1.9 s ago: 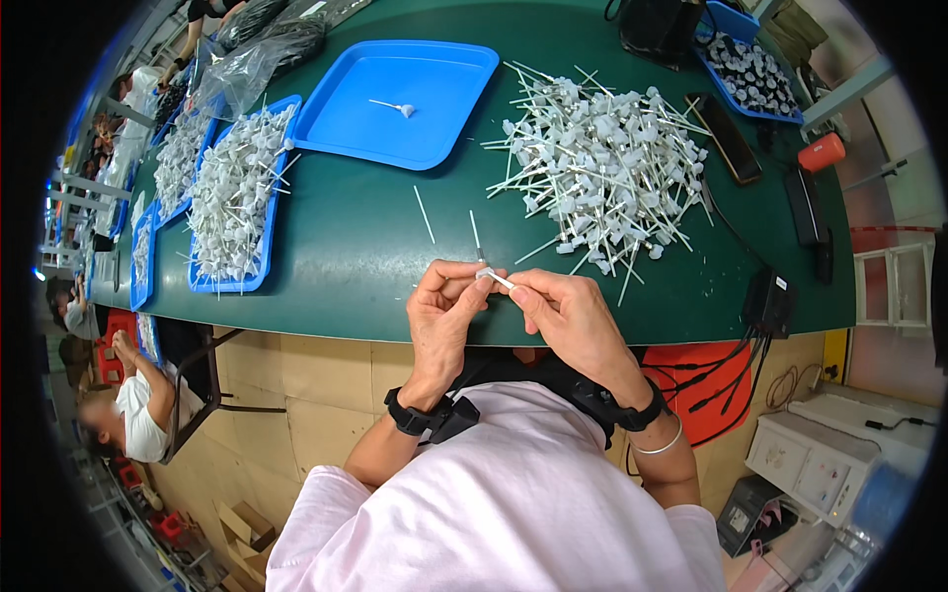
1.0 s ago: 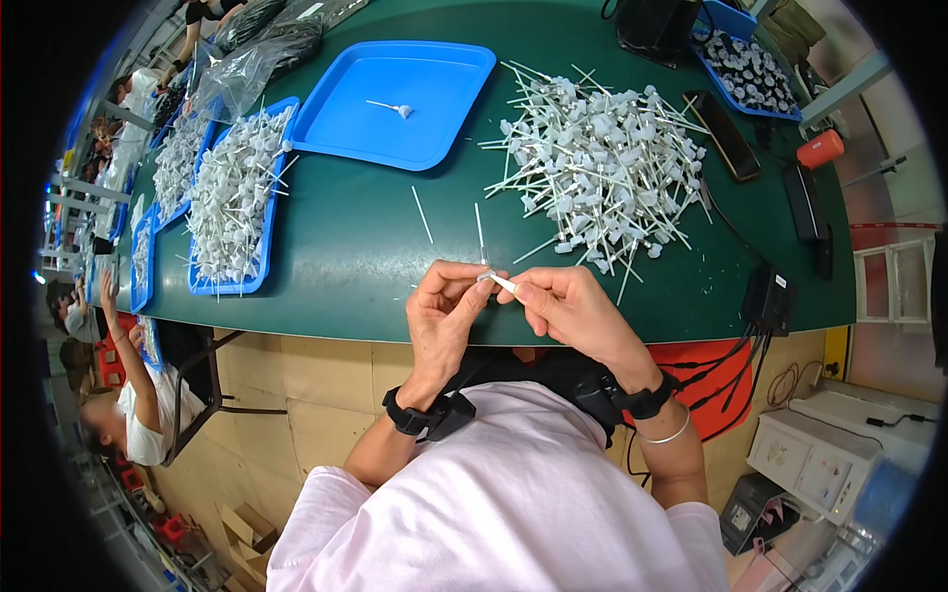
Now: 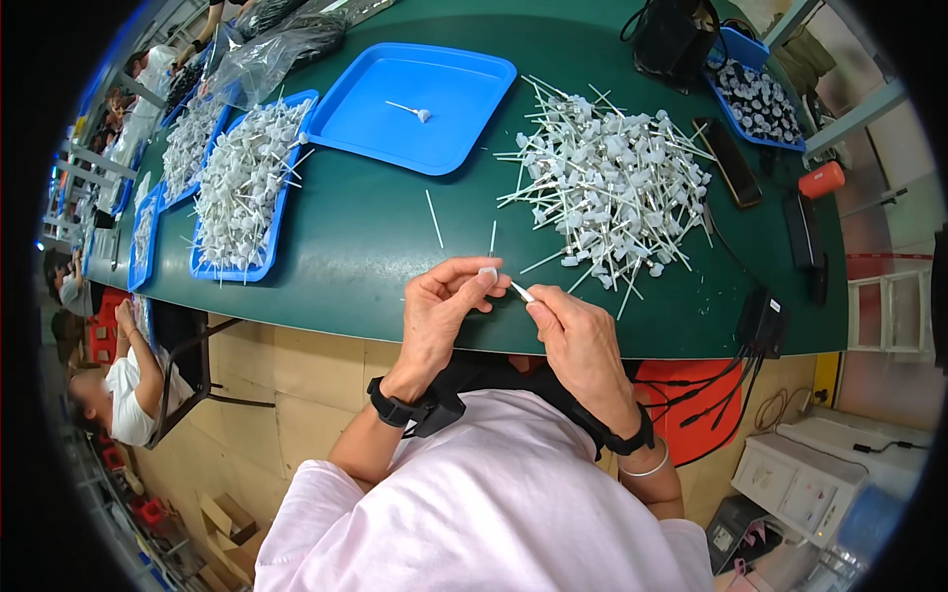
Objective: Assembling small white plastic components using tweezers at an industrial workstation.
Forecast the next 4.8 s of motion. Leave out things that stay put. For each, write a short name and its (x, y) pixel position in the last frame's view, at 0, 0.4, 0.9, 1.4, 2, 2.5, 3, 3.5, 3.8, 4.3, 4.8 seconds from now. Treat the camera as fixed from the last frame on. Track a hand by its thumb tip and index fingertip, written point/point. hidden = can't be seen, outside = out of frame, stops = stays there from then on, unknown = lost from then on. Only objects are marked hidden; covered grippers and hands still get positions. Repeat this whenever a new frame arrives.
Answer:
white plastic pump with tube: (490, 263) (491, 265) (484, 266) (492, 255) (479, 247) (419, 134) stops
white plastic pump with tube: hidden hidden hidden hidden hidden hidden hidden (503, 234) (500, 246) (508, 290) (504, 294)
left hand: (487, 273)/(496, 261) (490, 275)/(497, 258) (485, 274)/(491, 260) (485, 265)/(499, 244) (468, 249)/(481, 242) (502, 136)/(513, 118) (559, 169)/(577, 165) (472, 247)/(480, 236) (469, 261)/(492, 248) (499, 299)/(505, 281) (502, 303)/(506, 287)

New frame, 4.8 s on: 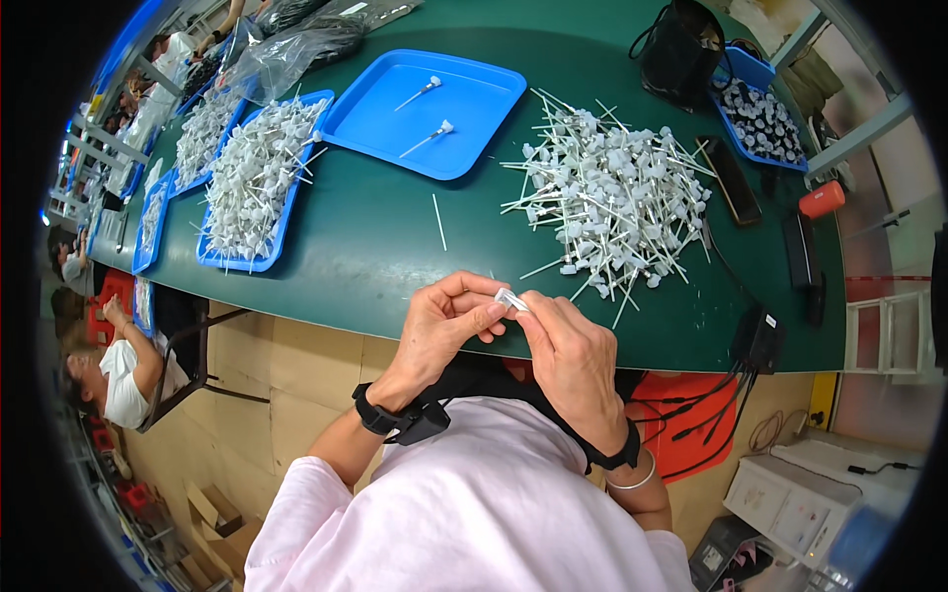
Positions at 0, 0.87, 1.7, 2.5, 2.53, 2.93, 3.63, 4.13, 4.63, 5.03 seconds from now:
white plastic pump with tube: (502, 297) hidden (501, 294) (505, 277) (505, 277) (503, 280) (503, 277) (501, 276) (490, 270) (488, 270)
right hand: (524, 315)/(528, 301) (522, 314)/(526, 300) (530, 311)/(528, 309) (519, 311)/(512, 329) (519, 309)/(510, 328) (523, 304)/(509, 324) (523, 316)/(529, 302) stops

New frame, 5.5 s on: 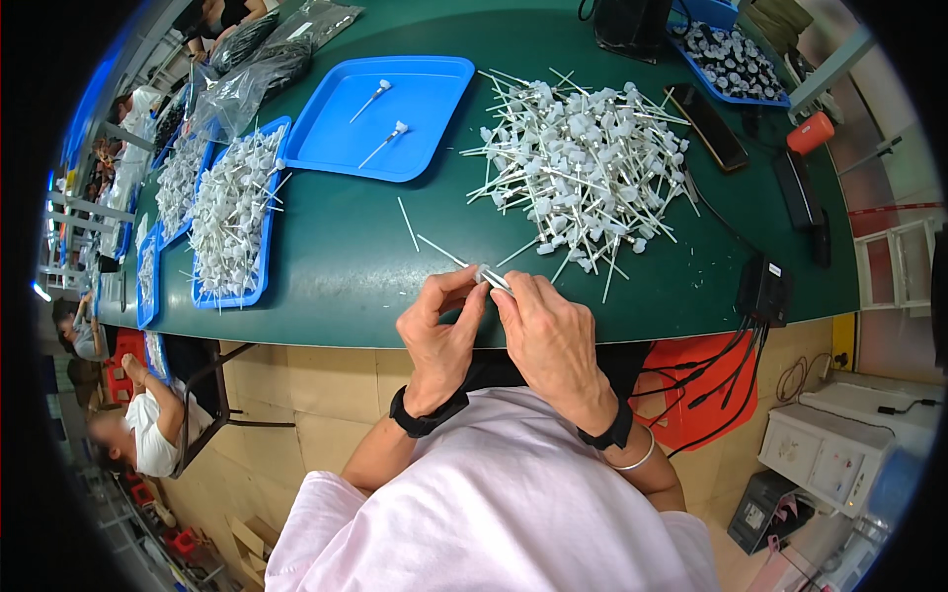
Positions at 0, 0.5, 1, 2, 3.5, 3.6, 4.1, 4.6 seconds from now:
white plastic pump with tube: (459, 262) (460, 264) (479, 263) (478, 261) (479, 265) (475, 259) (486, 258) (485, 268)
right hand: (496, 296)/(514, 291) (500, 296)/(513, 292) (505, 292)/(515, 300) (508, 292)/(514, 299) (512, 291)/(520, 300) (510, 291)/(521, 299) (508, 291)/(498, 311) (519, 295)/(530, 305)

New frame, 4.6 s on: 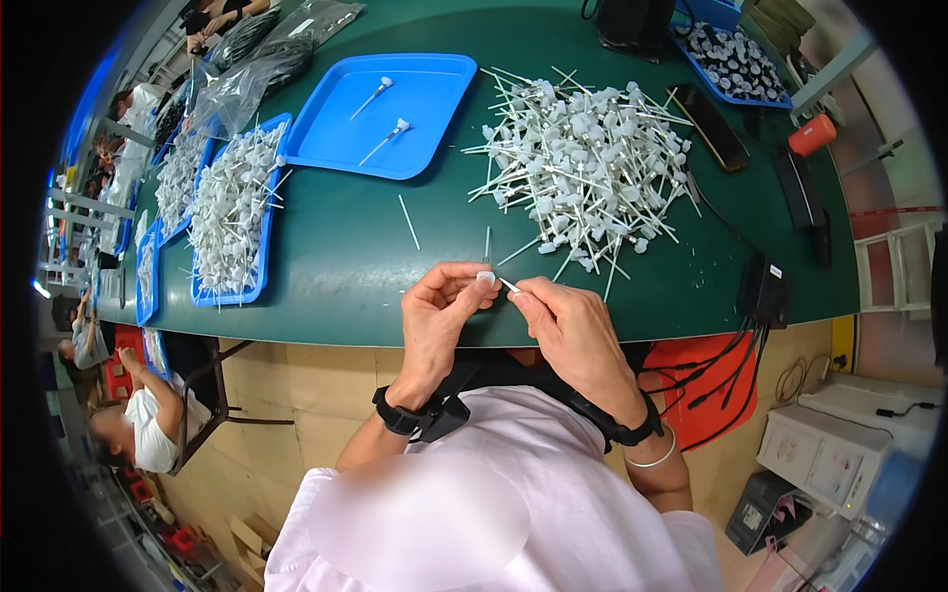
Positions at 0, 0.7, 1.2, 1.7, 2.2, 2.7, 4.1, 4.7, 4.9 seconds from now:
left hand: (484, 283)/(485, 269) (486, 280)/(487, 267) (488, 280)/(485, 259) (489, 284)/(484, 263) (489, 289)/(484, 267) (486, 285)/(488, 269) (494, 284)/(490, 273) (499, 291)/(495, 279) (501, 294)/(498, 280)
right hand: (520, 294)/(531, 305) (514, 299)/(521, 289) (509, 296)/(516, 282) (508, 291)/(518, 285) (507, 290)/(515, 283) (517, 296)/(520, 286) (526, 309)/(525, 288) (528, 309)/(529, 299) (532, 307)/(534, 301)

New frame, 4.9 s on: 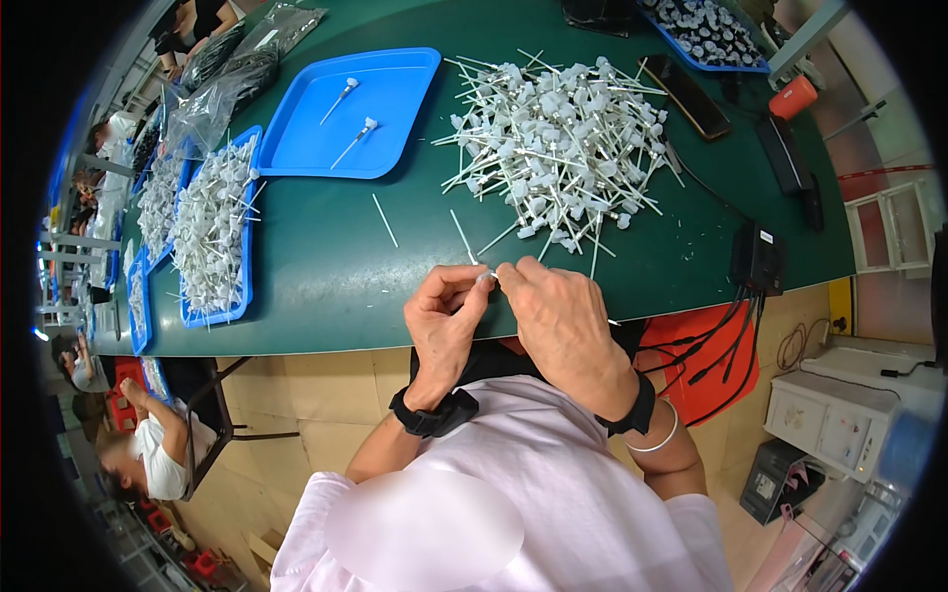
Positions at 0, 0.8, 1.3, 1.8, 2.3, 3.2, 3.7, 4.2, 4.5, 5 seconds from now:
white-tipped tweezers: (495, 275) (499, 268) (492, 275) (490, 273) (492, 274) (507, 258) (508, 250) (503, 255) (503, 260) (507, 281)
white plastic pump with tube: (472, 256) (477, 257) (477, 259) (474, 260) (479, 263) (493, 249) (475, 239) (460, 237) (457, 239) (361, 197)
left hand: (484, 284)/(480, 271) (477, 274)/(481, 255) (479, 274)/(482, 259) (480, 274)/(482, 260) (481, 275)/(484, 263) (487, 263)/(494, 243) (470, 251)/(481, 230) (456, 244)/(467, 229) (454, 247)/(466, 232) (369, 197)/(371, 177)
right hand: (516, 295)/(518, 289) (524, 290)/(519, 274) (515, 297)/(514, 279) (512, 296)/(512, 281) (517, 302)/(517, 285) (537, 290)/(531, 263) (520, 267)/(523, 243) (509, 272)/(512, 243) (511, 276)/(515, 254) (511, 289)/(508, 269)

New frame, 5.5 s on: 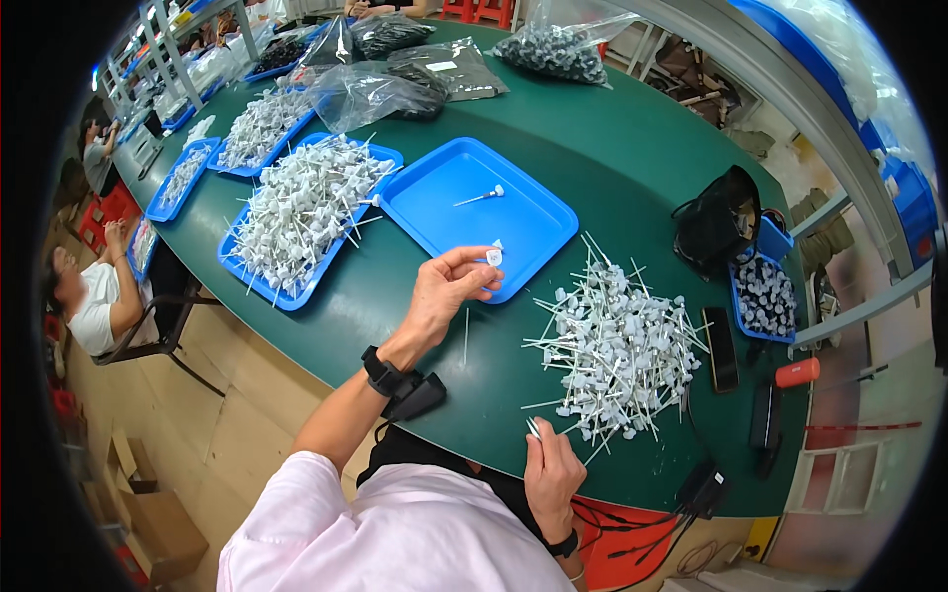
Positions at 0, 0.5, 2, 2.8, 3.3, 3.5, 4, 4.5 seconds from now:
white plastic pump with tube: (490, 259) (497, 245) (517, 239) stops
left hand: (490, 268)/(494, 253) (487, 259)/(483, 237) (520, 415)/(531, 402) (513, 424)/(527, 410) (512, 427)/(525, 413) (510, 424)/(521, 412) (508, 422)/(524, 411) (505, 415)/(522, 405)
right hand: (534, 437)/(539, 421) (533, 439)/(539, 422) (541, 433)/(554, 422) (531, 439)/(542, 424) (532, 438)/(541, 429) (532, 437)/(540, 429) (535, 434)/(533, 435) (533, 429)/(518, 441)

